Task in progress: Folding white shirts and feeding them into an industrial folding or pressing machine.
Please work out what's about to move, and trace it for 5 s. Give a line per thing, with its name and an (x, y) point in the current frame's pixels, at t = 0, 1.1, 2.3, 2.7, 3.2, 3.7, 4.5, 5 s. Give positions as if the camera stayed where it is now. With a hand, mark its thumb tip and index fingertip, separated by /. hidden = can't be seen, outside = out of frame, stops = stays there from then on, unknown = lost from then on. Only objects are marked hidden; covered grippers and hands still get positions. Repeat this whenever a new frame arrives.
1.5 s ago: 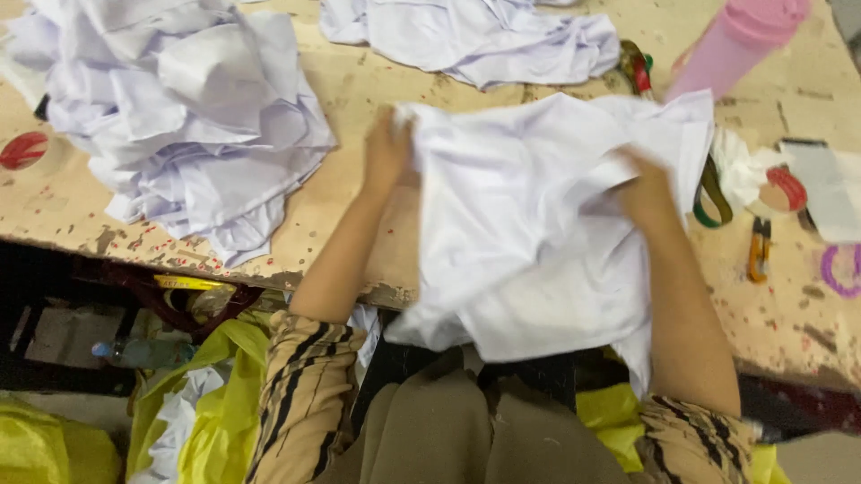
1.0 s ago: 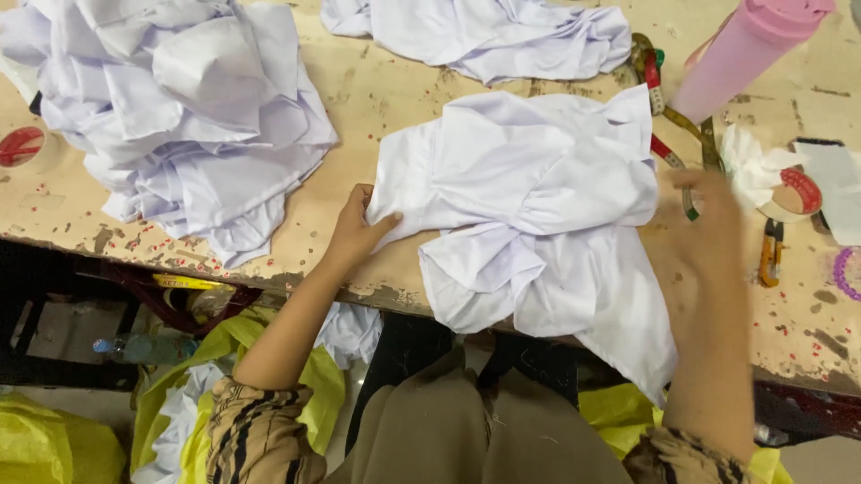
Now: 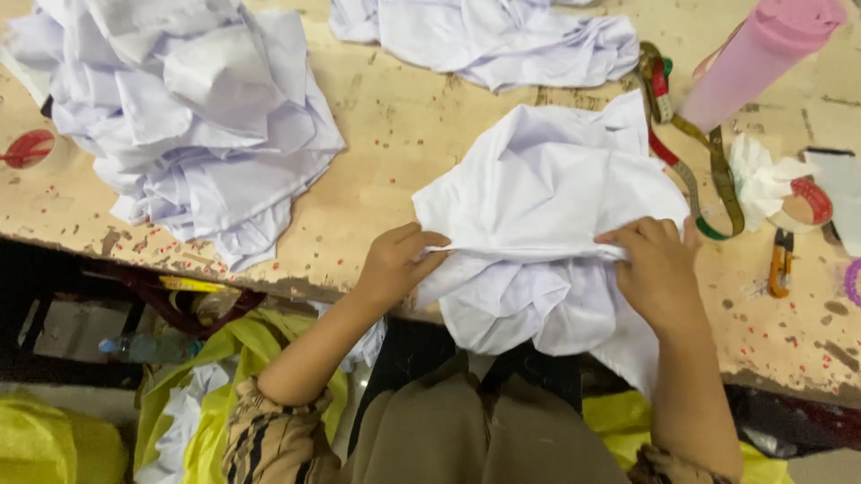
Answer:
white shirt: (545, 229) (538, 259) (524, 256) (526, 247) (515, 244) (520, 110) (485, 143) (481, 137)
left hand: (448, 245)/(447, 235) (488, 262)/(477, 233) (441, 184)/(452, 164) (446, 186)/(449, 168) (425, 185)/(427, 181) (375, 113)/(375, 109) (365, 130)/(364, 120) (347, 125)/(343, 112)
right hand: (612, 261)/(603, 234) (528, 251)/(514, 243) (500, 170)/(509, 160) (501, 199)/(515, 185) (532, 154)/(531, 112) (621, 129)/(631, 120) (575, 178)/(581, 148) (576, 195)/(576, 184)

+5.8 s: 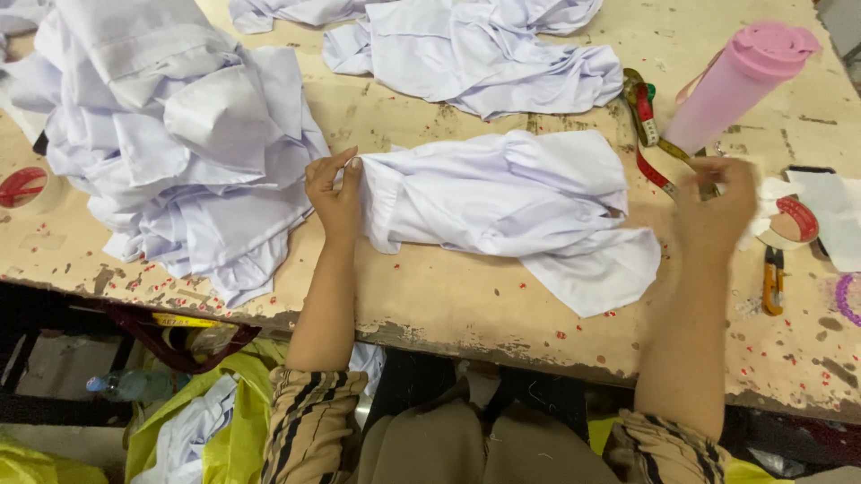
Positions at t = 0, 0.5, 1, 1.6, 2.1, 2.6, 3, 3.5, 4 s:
white shirt: (504, 204) (495, 203) (494, 215) (504, 221) (506, 225) (504, 242) (477, 256) (473, 254) (468, 251)
left hand: (355, 161)/(354, 151) (371, 169)/(370, 161) (368, 179)/(360, 172) (387, 196)/(379, 189) (478, 225)/(479, 223) (451, 199)/(464, 193) (447, 181)/(453, 173) (443, 186)/(450, 173) (436, 183)/(442, 167)
right hand: (676, 177)/(680, 173) (522, 214)/(525, 199) (548, 209)/(562, 200) (564, 212)/(568, 205) (508, 239)/(508, 228) (626, 202)/(624, 190) (636, 180)/(656, 165) (623, 156)/(646, 122) (574, 209)/(597, 176)

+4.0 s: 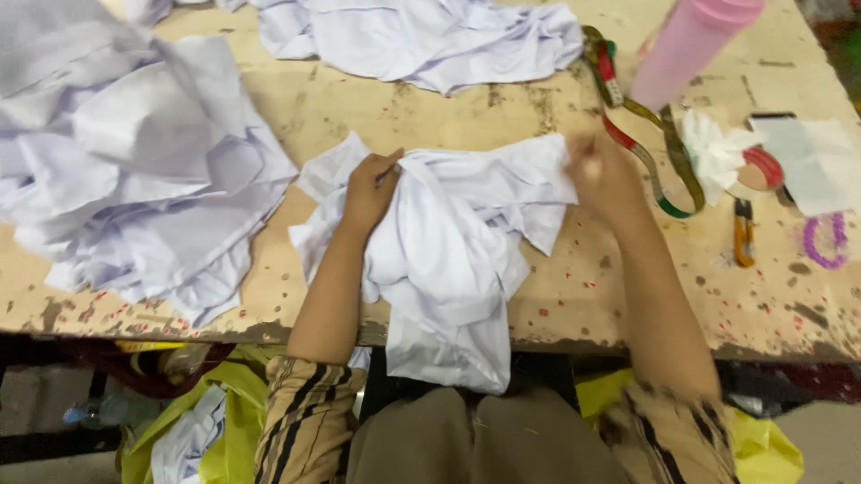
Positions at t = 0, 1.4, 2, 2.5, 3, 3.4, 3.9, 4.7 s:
white shirt: (441, 239) (453, 248) (466, 231) (453, 239) (451, 179) (458, 203) (498, 228) (479, 215)
left hand: (398, 172)/(403, 153) (398, 172)/(398, 156) (398, 169)/(401, 151) (397, 170)/(399, 153) (354, 103)/(351, 75) (371, 164)/(378, 157) (411, 157)/(416, 147) (396, 139)/(393, 130)
right hand: (545, 184)/(564, 148) (576, 225)/(578, 220) (601, 107)/(614, 112) (545, 147)/(569, 138) (586, 73)/(605, 55) (608, 157)/(616, 152) (640, 157)/(655, 132) (569, 172)/(589, 167)

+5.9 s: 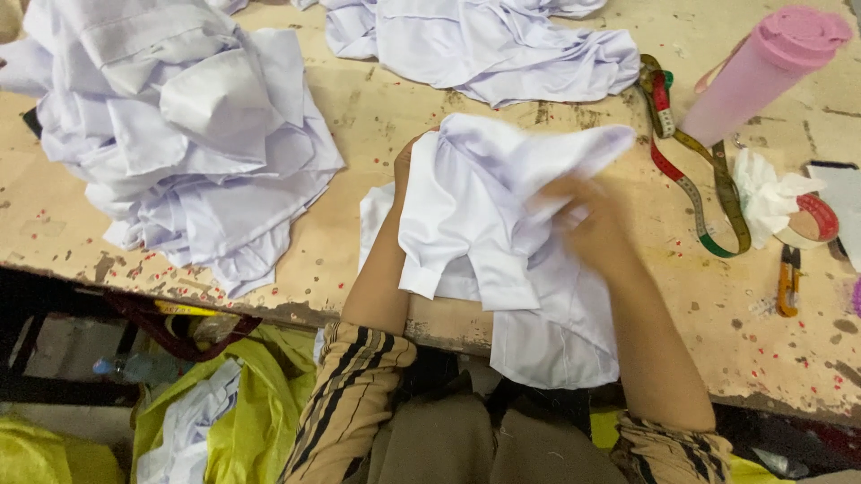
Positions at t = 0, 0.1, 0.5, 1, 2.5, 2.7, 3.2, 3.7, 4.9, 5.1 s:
white shirt: (498, 235) (490, 234) (508, 242) (535, 223) (545, 228) (548, 225) (463, 216) (515, 195) (487, 203) (511, 222)
left hand: (398, 191)/(398, 179) (402, 165)/(403, 151) (420, 136)/(418, 118) (402, 137)/(402, 121) (465, 224)/(464, 212) (466, 226)/(461, 216) (366, 179)/(336, 154) (335, 135)/(329, 121) (622, 219)/(637, 208) (452, 163)/(441, 144)
right hand: (554, 231)/(543, 209) (502, 284)/(486, 278) (597, 172)/(588, 165) (512, 195)/(527, 164) (533, 194)/(511, 171) (539, 186)/(528, 181) (653, 173)/(670, 153) (722, 214)/(735, 184) (691, 221)/(703, 230) (731, 226)/(749, 244)

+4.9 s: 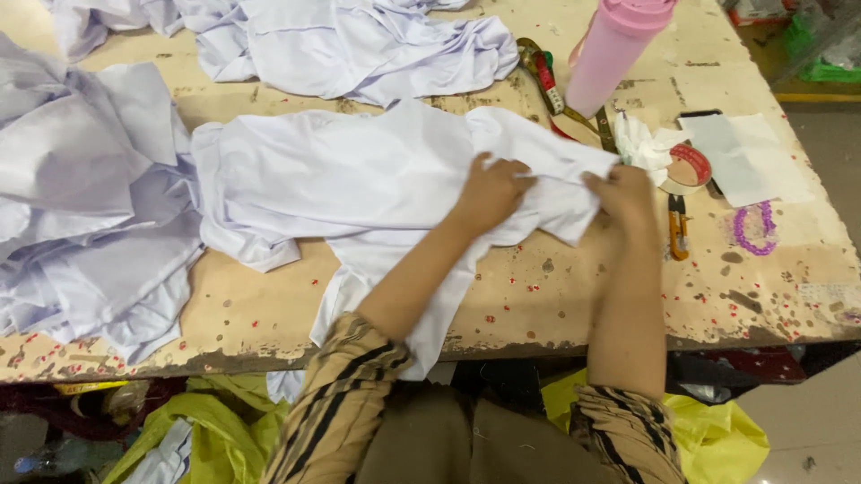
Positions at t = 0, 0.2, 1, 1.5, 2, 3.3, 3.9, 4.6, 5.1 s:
white shirt: (397, 195) (422, 209) (432, 191) (436, 201) (425, 200) stops
masking tape roll with red core: (683, 169) (683, 169) (683, 169) (683, 169) (663, 171) (420, 208) (406, 204) (417, 205) (420, 222)
crumpled white tissue: (646, 145) (646, 145) (646, 145) (646, 145) (646, 145) (615, 103) (643, 103) (634, 114) (634, 114)
left hand: (520, 187)/(533, 174) (351, 162)/(337, 145) unknown
right hand: (583, 177)/(596, 183) (617, 176)/(634, 189) (629, 71)/(643, 13) (510, 215)/(510, 178) (659, 183)/(659, 185) (619, 149)/(610, 120) (638, 132)/(649, 117) (437, 163)/(428, 175) (421, 194)/(429, 208)

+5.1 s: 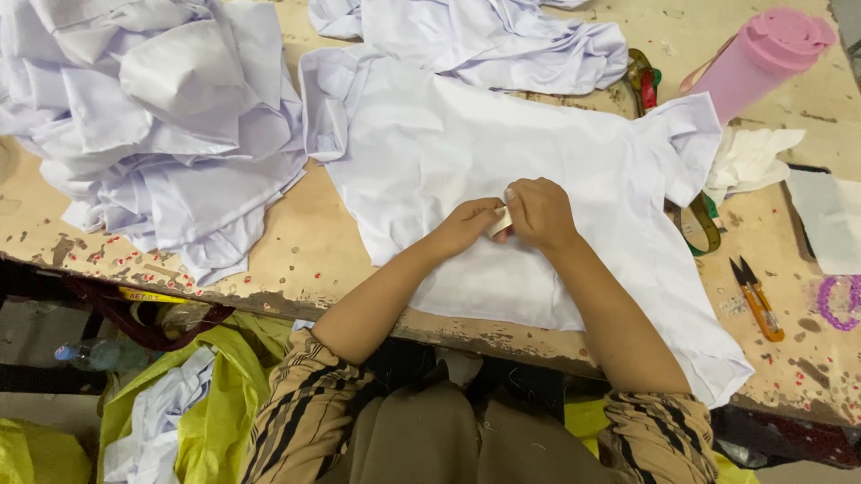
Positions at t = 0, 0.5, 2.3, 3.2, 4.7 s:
white shirt: (511, 199) (511, 199) (511, 199) (545, 213) (563, 225)
masking tape roll with red core: (502, 221) (502, 224) (497, 221) hidden (778, 243)
left hand: (503, 213)/(512, 225) (493, 223)/(513, 226) (485, 202)/(497, 216) (515, 224)/(534, 207) (398, 167)/(397, 178)
right hand: (511, 192)/(512, 208) (512, 199)/(512, 210) (541, 185)/(540, 156) (745, 230)/(811, 187) (665, 169)/(721, 141)

